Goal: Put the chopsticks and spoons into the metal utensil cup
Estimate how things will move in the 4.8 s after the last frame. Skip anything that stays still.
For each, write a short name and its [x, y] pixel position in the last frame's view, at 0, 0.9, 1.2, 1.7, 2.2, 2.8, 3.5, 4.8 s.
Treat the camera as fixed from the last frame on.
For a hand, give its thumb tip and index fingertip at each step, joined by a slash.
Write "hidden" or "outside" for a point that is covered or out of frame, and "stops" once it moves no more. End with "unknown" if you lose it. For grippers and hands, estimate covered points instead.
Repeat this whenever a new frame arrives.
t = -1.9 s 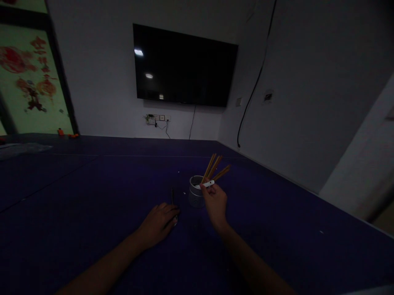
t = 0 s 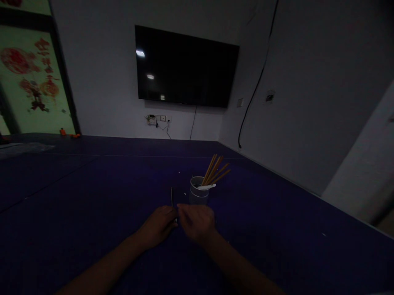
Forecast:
metal spoon: [172, 198] [176, 192] [183, 192] [185, 193] [184, 195] [184, 193] [189, 209] hidden

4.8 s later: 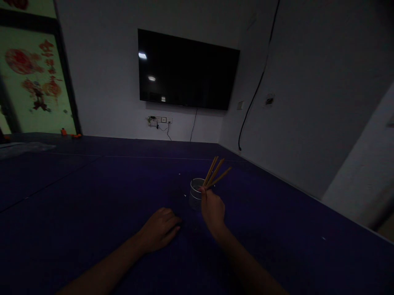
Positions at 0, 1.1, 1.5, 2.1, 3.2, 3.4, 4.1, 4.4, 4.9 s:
metal utensil cup: [196, 194] [196, 194] [196, 194] [201, 193] [177, 203] [175, 205] [109, 182] stops
bunch of wooden chopsticks: [214, 173] [214, 173] [214, 173] [214, 173] [190, 178] [188, 179] [112, 159] [104, 162] [108, 163]
white ceramic spoon: hidden hidden hidden hidden [181, 201] [179, 202] [115, 173] [111, 175] [113, 175]
metal spoon: hidden [210, 187] [211, 186] [211, 186] [189, 198] [187, 199] hidden hidden hidden
left hand: [179, 229]/[184, 225] [179, 229]/[183, 226] [177, 227]/[177, 228] [176, 222]/[179, 224] [182, 224]/[174, 194] [180, 221]/[172, 193] [124, 183]/[102, 179] [120, 184]/[96, 184] [121, 185]/[98, 184]

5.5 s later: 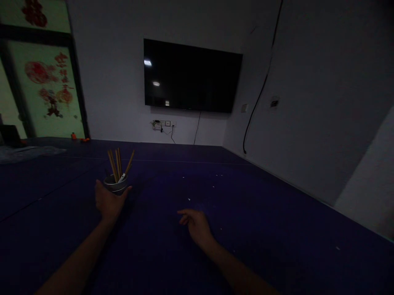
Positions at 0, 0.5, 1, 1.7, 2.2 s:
left hand: [131, 185]/[98, 180] [162, 217]/[165, 225] [170, 226]/[168, 234] [170, 225]/[168, 234] [168, 220]/[170, 229]
right hand: [189, 222]/[175, 215] [189, 224]/[175, 218] [187, 223]/[174, 223] [188, 226]/[181, 232] [183, 225]/[176, 229]

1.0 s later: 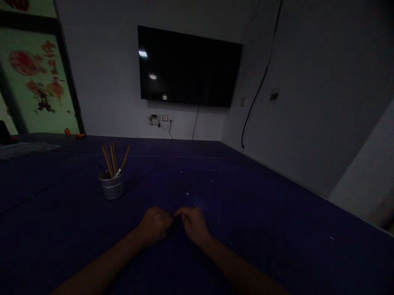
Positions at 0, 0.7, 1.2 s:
right hand: [185, 217]/[172, 217] [186, 220]/[179, 226] [181, 219]/[174, 223]

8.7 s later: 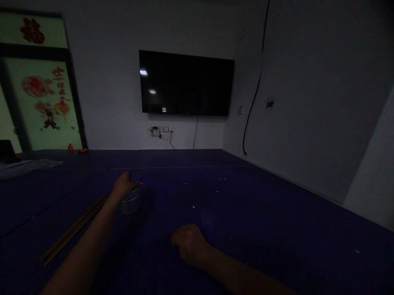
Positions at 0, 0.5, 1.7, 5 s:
white ceramic spoon: hidden hidden [130, 182] [104, 210]
metal spoon: [140, 179] [140, 179] [130, 173] [108, 215]
left hand: [141, 183]/[134, 179] [137, 185]/[136, 187] [131, 178]/[131, 179] [118, 188]/[120, 193]

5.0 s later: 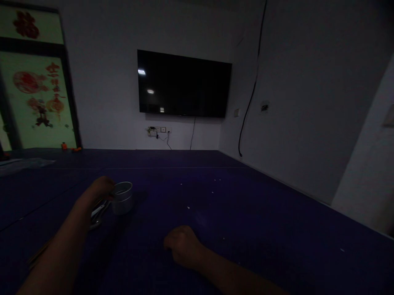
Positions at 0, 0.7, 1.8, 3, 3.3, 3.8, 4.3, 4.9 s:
white ceramic spoon: [97, 211] [84, 222] stops
left hand: [112, 188]/[114, 193] [172, 204]/[168, 220] [182, 242]/[184, 250] [178, 247]/[176, 257] [175, 247]/[173, 256] [174, 243]/[168, 254] [165, 232]/[158, 239] [87, 207]/[70, 222]
right hand: [173, 248]/[165, 251] [184, 233]/[176, 238] [186, 239]/[181, 248] [181, 243]/[176, 250] [180, 244]/[176, 251] [181, 244]/[178, 252] [183, 246]/[172, 252] [184, 246]/[172, 252]

